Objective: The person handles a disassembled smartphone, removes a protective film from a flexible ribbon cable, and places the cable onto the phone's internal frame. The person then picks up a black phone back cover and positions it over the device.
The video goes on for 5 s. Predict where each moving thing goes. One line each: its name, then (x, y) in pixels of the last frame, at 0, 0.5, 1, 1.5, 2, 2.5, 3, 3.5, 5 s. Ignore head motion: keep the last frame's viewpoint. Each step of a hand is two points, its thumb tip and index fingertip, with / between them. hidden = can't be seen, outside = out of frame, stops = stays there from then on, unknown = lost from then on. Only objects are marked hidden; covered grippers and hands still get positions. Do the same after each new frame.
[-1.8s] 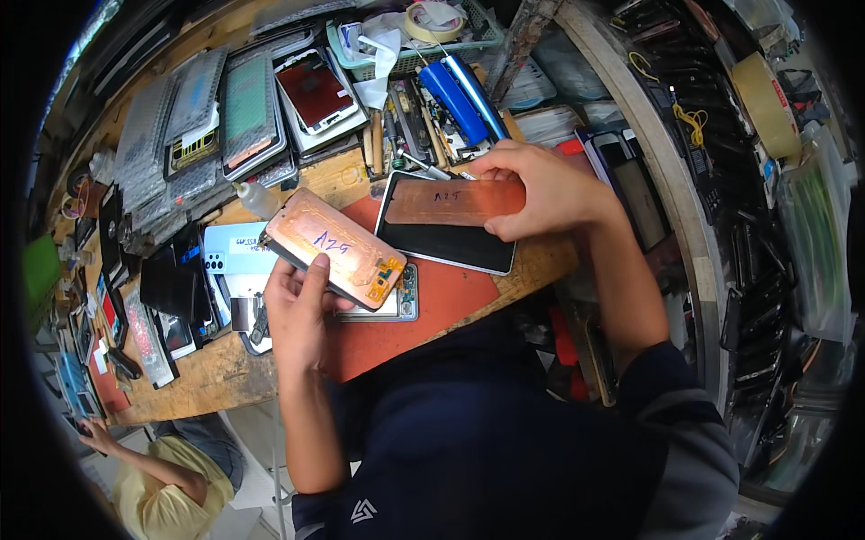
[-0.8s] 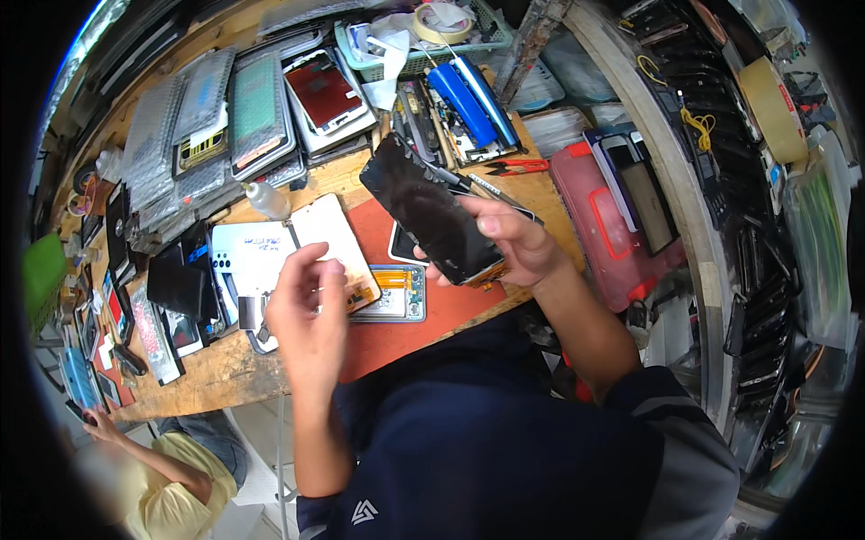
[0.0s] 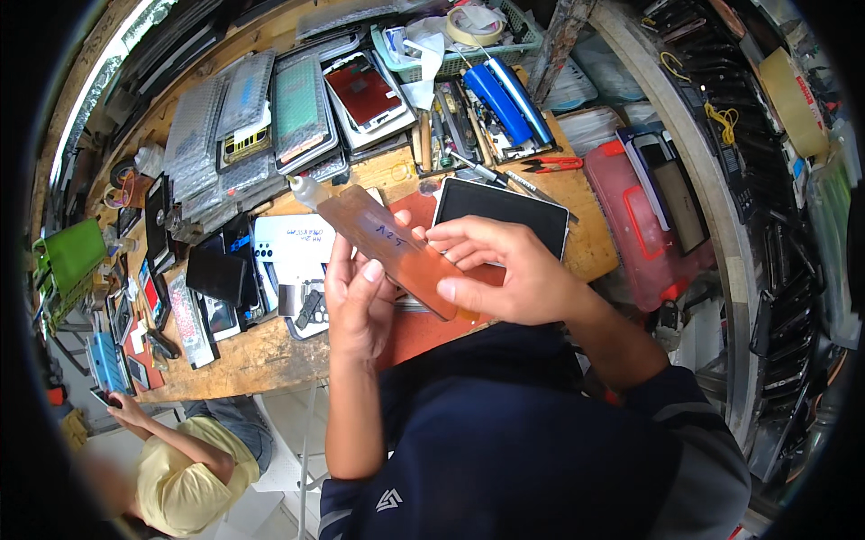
copper-backed phone screen marked A25: (389, 250) (391, 250) (398, 244) (398, 247) (396, 250) (394, 246) (400, 246) (404, 244) (430, 232)
left hand: (381, 262)/(366, 206) (385, 281)/(362, 205) (434, 300)/(381, 216) (437, 303)/(386, 215) (431, 297)/(386, 218) (427, 295)/(387, 218) (437, 293)/(386, 211) (437, 288)/(387, 207) (451, 278)/(422, 200)
right hand: (443, 295)/(429, 236) (447, 325)/(427, 229) (452, 315)/(427, 224) (455, 314)/(426, 238) (459, 317)/(429, 248) (462, 312)/(432, 243) (473, 308)/(434, 242) (475, 304)/(438, 244) (499, 293)/(463, 234)

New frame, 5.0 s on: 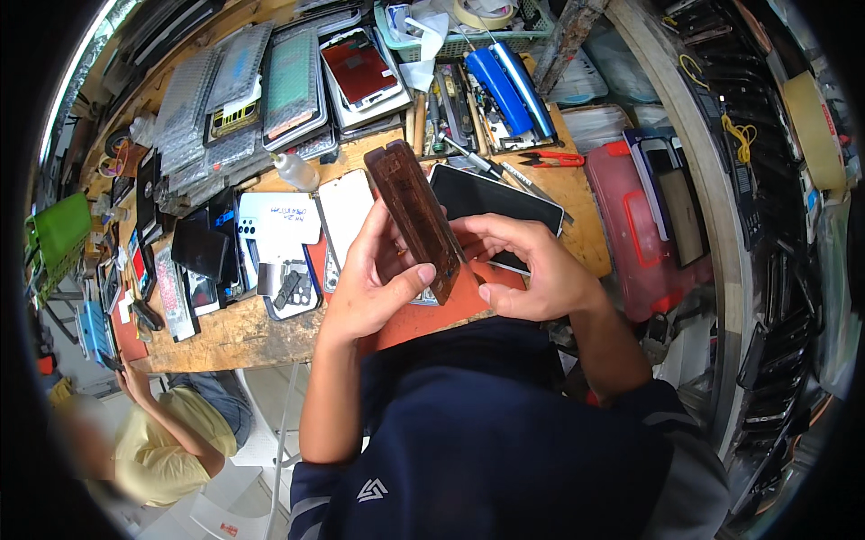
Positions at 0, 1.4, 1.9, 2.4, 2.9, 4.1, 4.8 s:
copper-backed phone screen marked A24: (346, 216) (346, 216) (346, 216) (348, 227) (404, 208) (402, 268) (334, 152)
copper-backed phone screen marked A25: (414, 220) (440, 206) (493, 215) (478, 210) hidden hidden hidden
white tray with black foam lining: (496, 208) (496, 208) (496, 208) (496, 208) (496, 208) (396, 284) (304, 184)
left hand: (432, 270)/(409, 186) (409, 208)/(452, 175) (316, 231)/(307, 215) (352, 223)/(314, 205) (419, 226)/(407, 212) (407, 313)/(381, 255) (331, 321)/(242, 283)
right hand: (481, 291)/(449, 225) (459, 267)/(483, 193) (533, 262)/(531, 216) (519, 249)/(520, 210) (447, 275)/(459, 203) (482, 312)/(461, 230) (425, 205)/(392, 114)

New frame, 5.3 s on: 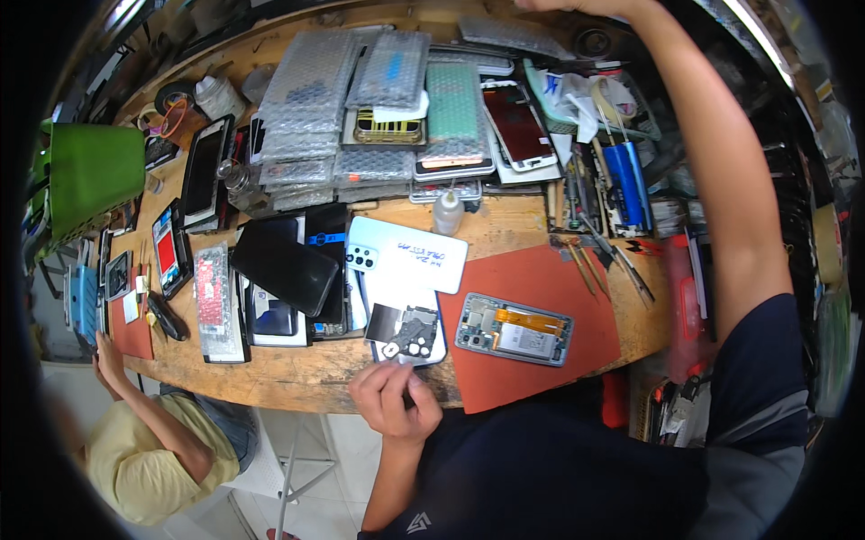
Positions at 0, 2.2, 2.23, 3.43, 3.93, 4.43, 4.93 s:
stack of screen packages topped with bubble wrap: hidden hidden hidden outside (603, 8) (600, 252) (572, 238)
left hand: (410, 377)/(408, 366) (404, 389)/(400, 381) (402, 388)/(398, 380) (387, 381)/(383, 374) (387, 376)/(386, 368) stops
right hand: (524, 8)/outside (534, 6)/outside (554, 21)/(553, 15) outside (622, 31)/(622, 6) (585, 289)/(582, 266) (572, 289)/(568, 256)

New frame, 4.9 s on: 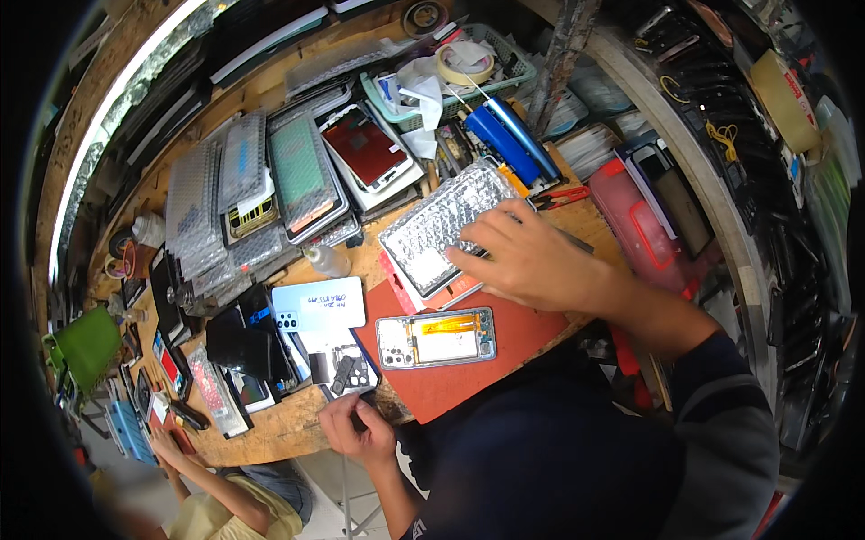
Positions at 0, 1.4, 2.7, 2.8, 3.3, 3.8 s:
second white tray with black foam lining: hidden hidden (429, 322) (434, 322) (424, 337) (421, 342)
copper-backed phone screen marked M23: hidden hidden (432, 308) (439, 310) (433, 328) (425, 346)
left hand: (356, 404)/(353, 397) (358, 401)/(355, 394) (417, 370)/(373, 318) (424, 372)/(372, 316) (400, 387)/(366, 330) (390, 389)/(360, 343)
right hand: (480, 278)/(456, 251) outside (480, 324)/(442, 284) (483, 328)/(435, 279) (472, 348)/(423, 289) (468, 360)/(414, 315)

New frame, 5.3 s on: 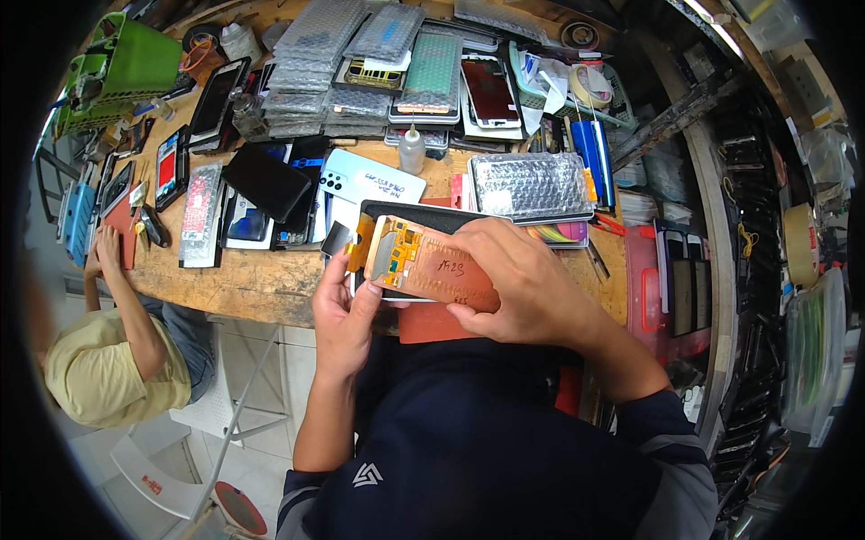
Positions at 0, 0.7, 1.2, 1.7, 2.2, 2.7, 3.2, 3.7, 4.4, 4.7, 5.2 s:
stack of screen packages topped with bubble wrap: (530, 190) (530, 190) (530, 190) (530, 190) (530, 190) (530, 190) (530, 190) (528, 192) (574, 16) hidden hidden
second white tray with black foam lining: (422, 250) (333, 278) (362, 289) (399, 287) (411, 234) (586, 16) hidden hidden hidden hidden hidden
copper-backed phone screen marked M23: (438, 266) (503, 272) (498, 268) (401, 283) (411, 229) (591, 8) hidden hidden hidden hidden hidden
copper-backed phone screen marked A53: hidden hidden (445, 267) (493, 280) stops
left hand: (374, 276)/(366, 237) (255, 285)/(253, 256) (283, 292)/(286, 264) (315, 283)/(322, 254) (320, 239)/(324, 207) (470, 125)/(448, 85) (443, 225)/(424, 187) (465, 200)/(455, 175) (401, 245)/(399, 206) (338, 286)/(340, 273) (344, 290)/(352, 278)
right hand: (462, 302)/(453, 242) (516, 309)/(517, 253) (499, 312)/(501, 263) (513, 254)/(515, 184) (528, 205)/(550, 133) (640, 44)/(628, 36) (606, 75)/(601, 79) (566, 196)/(566, 182) (638, 22)/(622, 24) outside (630, 6)/(624, 11)

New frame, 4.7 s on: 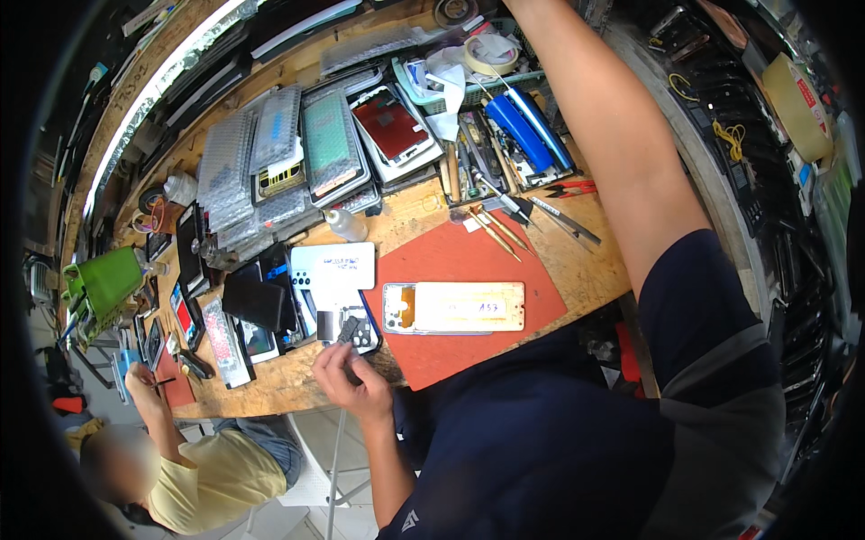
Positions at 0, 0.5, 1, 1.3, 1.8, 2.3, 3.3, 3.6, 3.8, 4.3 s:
copper-backed phone screen marked A24: hidden hidden hidden hidden hidden (311, 34) (406, 32) (437, 35) (458, 37) (504, 170)
white tray with black foam lining: hidden hidden hidden hidden hidden (314, 54) (371, 5) outside (457, 59) (502, 187)
left hand: (350, 358)/(346, 347) (357, 359)/(358, 347) (363, 359)/(363, 349) (369, 359)/(367, 349) (370, 361)/(371, 349) (368, 366)/(369, 353) (367, 367)/(370, 355) (302, 213)/(311, 200) (329, 12)/(328, 7) outside
right hand: outside outside outside (343, 13)/(344, 14) (319, 35)/(318, 29) (370, 43)/(369, 39) outside outside (526, 70)/(515, 54) (549, 207)/(547, 190)

